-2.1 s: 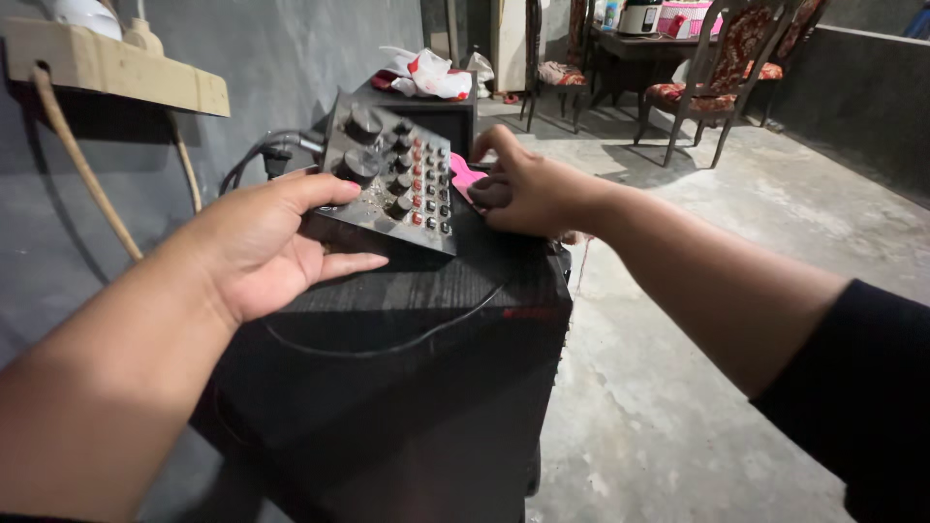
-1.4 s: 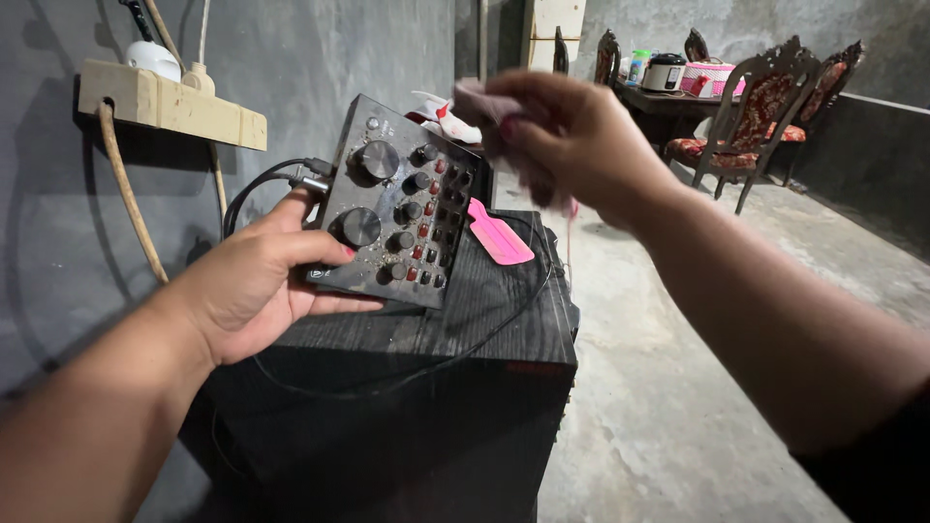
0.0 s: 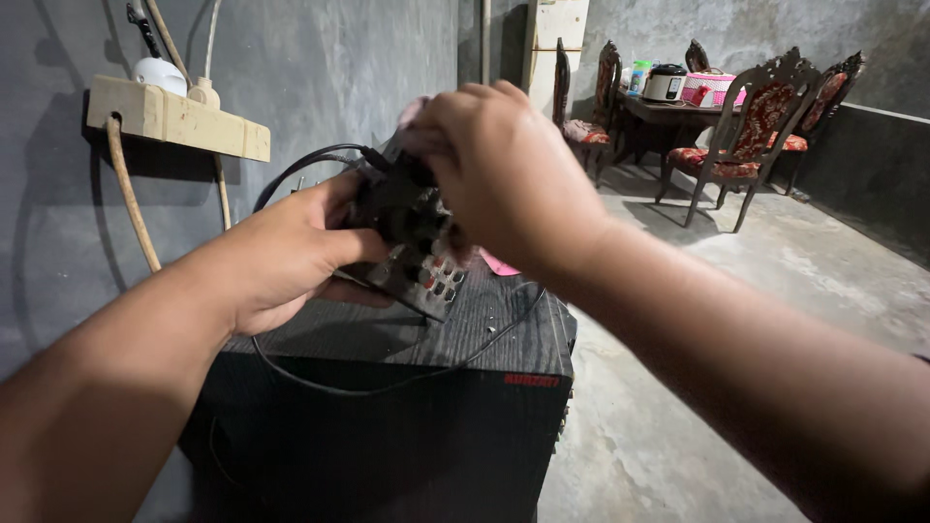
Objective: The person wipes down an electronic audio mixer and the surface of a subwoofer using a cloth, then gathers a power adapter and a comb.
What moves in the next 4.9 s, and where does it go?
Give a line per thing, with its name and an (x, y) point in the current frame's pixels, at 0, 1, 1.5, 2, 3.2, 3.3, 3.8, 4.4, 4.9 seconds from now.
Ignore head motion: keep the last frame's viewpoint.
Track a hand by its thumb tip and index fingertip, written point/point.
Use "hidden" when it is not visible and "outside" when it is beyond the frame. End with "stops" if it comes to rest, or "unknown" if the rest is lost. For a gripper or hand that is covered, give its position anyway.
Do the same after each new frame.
black audio mixer with knobs: (411, 232) (446, 220) (423, 228) (425, 221) (438, 218) (436, 218) stops
frayed pinkish cloth: (424, 134) (478, 116) (416, 174) (458, 230) (487, 181) (493, 197) (460, 216) (485, 222) (487, 178)
left hand: (402, 242)/(413, 203) (423, 254)/(438, 210) (420, 237)/(427, 211) (412, 237)/(426, 198) (411, 234)/(401, 180) (414, 237)/(430, 199) (409, 232)/(423, 211) (403, 239)/(421, 209) (405, 239)/(421, 207)
right hand: (429, 142)/(420, 136) (501, 93)/(470, 109) (423, 197)/(397, 180) (452, 209)/(427, 173) (500, 140)/(466, 131) (511, 178)/(480, 163) (472, 235)/(431, 201) (502, 204)/(459, 194) (506, 235)/(462, 196)

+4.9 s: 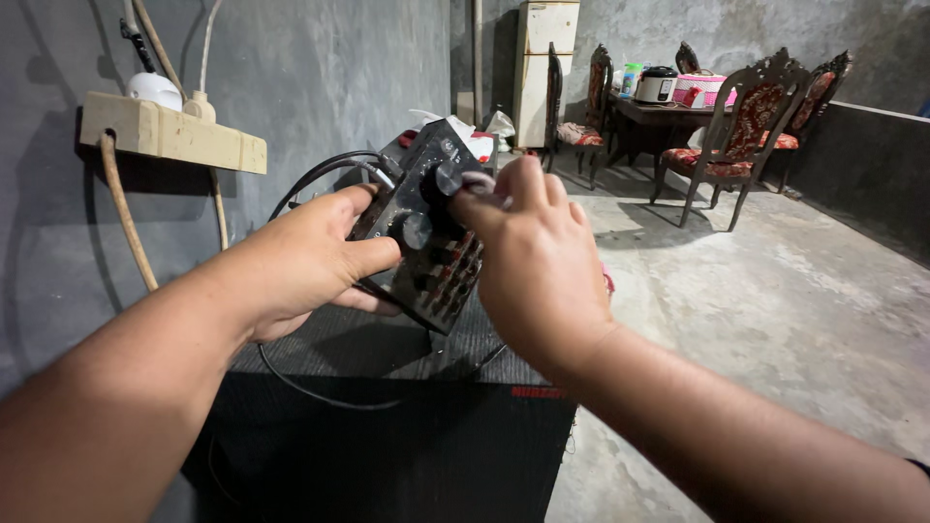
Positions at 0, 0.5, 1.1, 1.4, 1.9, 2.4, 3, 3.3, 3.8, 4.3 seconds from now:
black audio mixer with knobs: (427, 227) (419, 224) (434, 227) (423, 222) (419, 222) (423, 224) (412, 224) stops
frayed pinkish cloth: (482, 186) (492, 243) (483, 275) (500, 268) (556, 263) (606, 262) (490, 194) (475, 266) (504, 252) (540, 255)
left hand: (402, 247)/(418, 215) (394, 248)/(412, 215) (408, 248)/(432, 201) (401, 243)/(421, 203) (396, 241)/(414, 211) (403, 243)/(418, 208) (382, 243)/(398, 217) (376, 245)/(395, 216) (381, 251)/(397, 214) (371, 251)/(388, 221)
right hand: (503, 242)/(458, 204) (484, 214)/(461, 190) (479, 238)/(481, 204) (491, 223)/(472, 193) (511, 196)/(504, 215) (513, 243)/(492, 202) (487, 206)/(479, 183) (484, 256)/(462, 239) (494, 186)/(484, 214) (534, 192)/(533, 194)

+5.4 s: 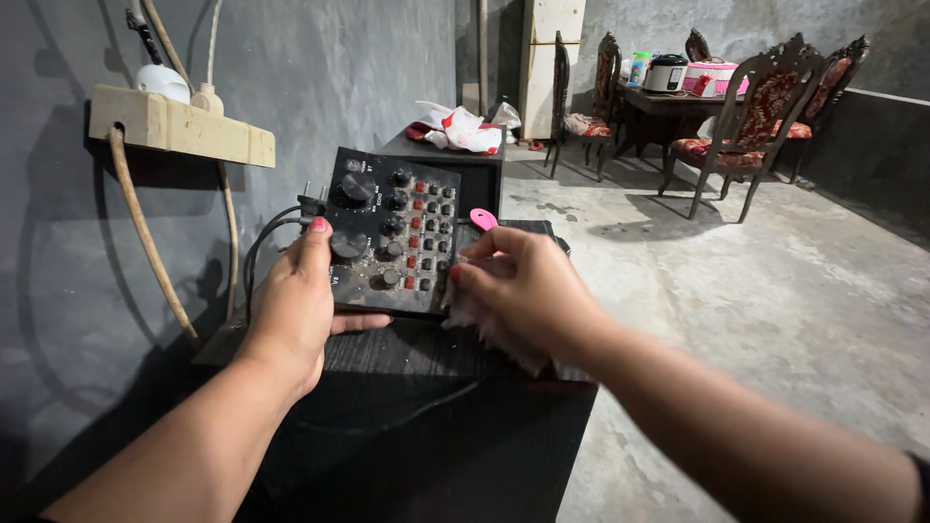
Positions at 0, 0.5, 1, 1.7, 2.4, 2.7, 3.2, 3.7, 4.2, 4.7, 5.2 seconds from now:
black audio mixer with knobs: (389, 235) (396, 235) (395, 234) (396, 236) (396, 234) (398, 233) (396, 233) (396, 232) (399, 225) (422, 220) (426, 219)
frayed pinkish cloth: (487, 308) (477, 299) (512, 248) (470, 303) (468, 306) (494, 302) (502, 255) (492, 264) (487, 314) (500, 328) (508, 232)
left hand: (318, 222)/(357, 229) (325, 218)/(355, 231) (324, 222)/(358, 231) (327, 220)/(359, 235) (326, 225)/(360, 238) (327, 223)/(357, 234) (329, 224)/(360, 235) (328, 223)/(356, 230) (343, 208)/(365, 233) (379, 190)/(387, 212) (388, 190)/(392, 210)
right hand: (459, 268)/(465, 273) (452, 239)/(468, 235) (457, 196)/(465, 207) (438, 238)/(455, 230) (436, 227)/(460, 225) (457, 234)/(451, 237) (450, 188)/(471, 143) (451, 191)/(456, 187) (458, 256)/(461, 264) (471, 279)/(472, 283) (482, 152)/(481, 167)

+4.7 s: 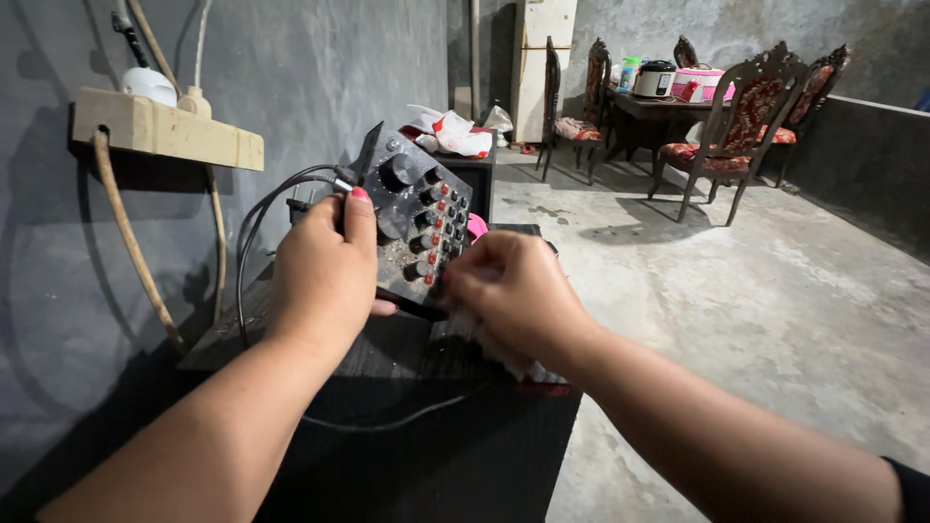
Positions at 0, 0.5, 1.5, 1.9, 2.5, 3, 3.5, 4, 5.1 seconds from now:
frayed pinkish cloth: (487, 327) (494, 232) (470, 329) (499, 269) (494, 241) (494, 235) (493, 241) (489, 283) (505, 288)
left hand: (364, 191)/(373, 212) (373, 190)/(378, 211) (360, 196)/(373, 219) (360, 196)/(379, 226) (363, 203)/(383, 228) (368, 204)/(385, 229) (375, 203)/(387, 228) (382, 200)/(394, 222) (376, 194)/(387, 225)
right hand: (458, 278)/(458, 283) (467, 153)/(467, 168) (441, 255)/(446, 258) (485, 176)/(483, 184) (460, 169)/(463, 169) (458, 243)/(448, 178) (461, 193)/(451, 176) (477, 205)/(471, 188) (466, 219)/(448, 205)

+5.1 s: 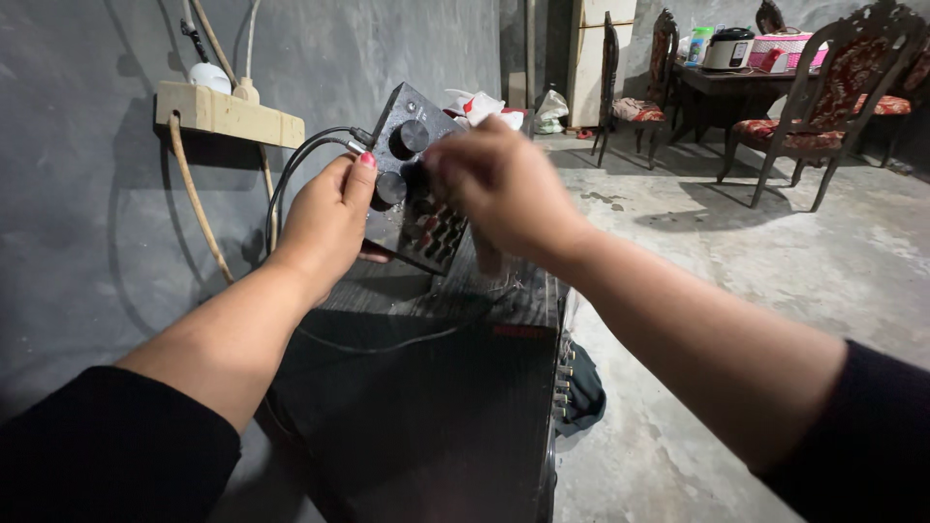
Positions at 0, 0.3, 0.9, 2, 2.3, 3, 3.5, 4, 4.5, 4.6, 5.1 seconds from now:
frayed pinkish cloth: (485, 240) (481, 251) (520, 217) (465, 242) (449, 228) (455, 260) (449, 254) (430, 254) (415, 237) (409, 235) (401, 216)
left hand: (371, 155)/(388, 186) (369, 157)/(387, 184) (355, 160)/(378, 184) (360, 158)/(381, 184) (362, 157)/(382, 181) (361, 155)/(380, 177) (355, 160)/(374, 179) (356, 159)/(379, 182) (358, 156)/(381, 180) (358, 153)/(380, 178) (360, 173)/(394, 180)
right hand: (445, 173)/(432, 162) (450, 184)/(427, 172) (497, 132)/(519, 145) (439, 182)/(420, 164) (437, 178)/(437, 169) (436, 205)/(406, 183) (433, 212)/(422, 211) (410, 232)/(386, 211) (411, 205)/(414, 193) (405, 202)/(409, 188) (396, 193)/(396, 179)

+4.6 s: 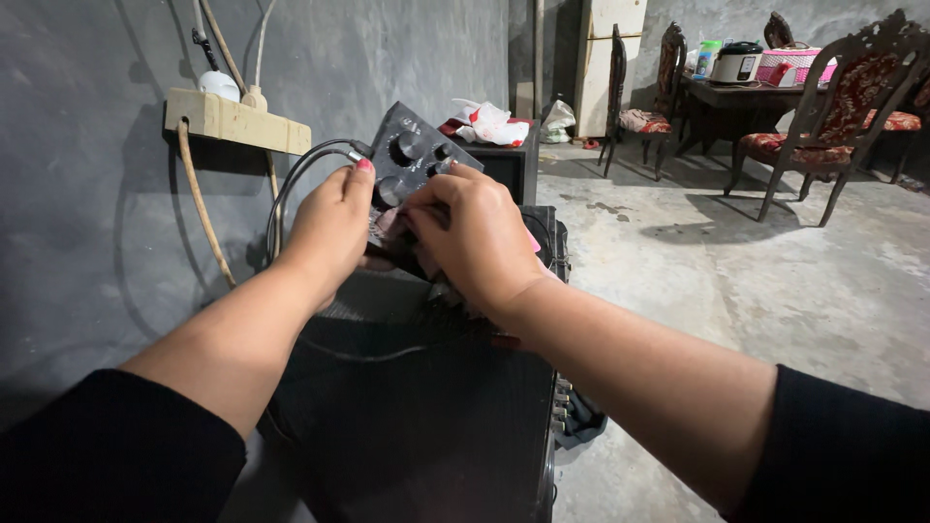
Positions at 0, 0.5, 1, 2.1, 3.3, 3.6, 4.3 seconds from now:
frayed pinkish cloth: (414, 244) (406, 226) (383, 227) (514, 310) (479, 283) (490, 278) (494, 285)
left hand: (366, 163)/(387, 186) (367, 181)/(401, 189) (351, 156)/(390, 192) (371, 178)/(373, 201) (359, 187)/(382, 194) stops
right hand: (410, 212)/(415, 198) (402, 203)/(402, 189) (387, 239)/(380, 222) (386, 246)/(376, 229) (470, 202)/(457, 208) (457, 218)/(468, 213) (445, 210)/(456, 189)

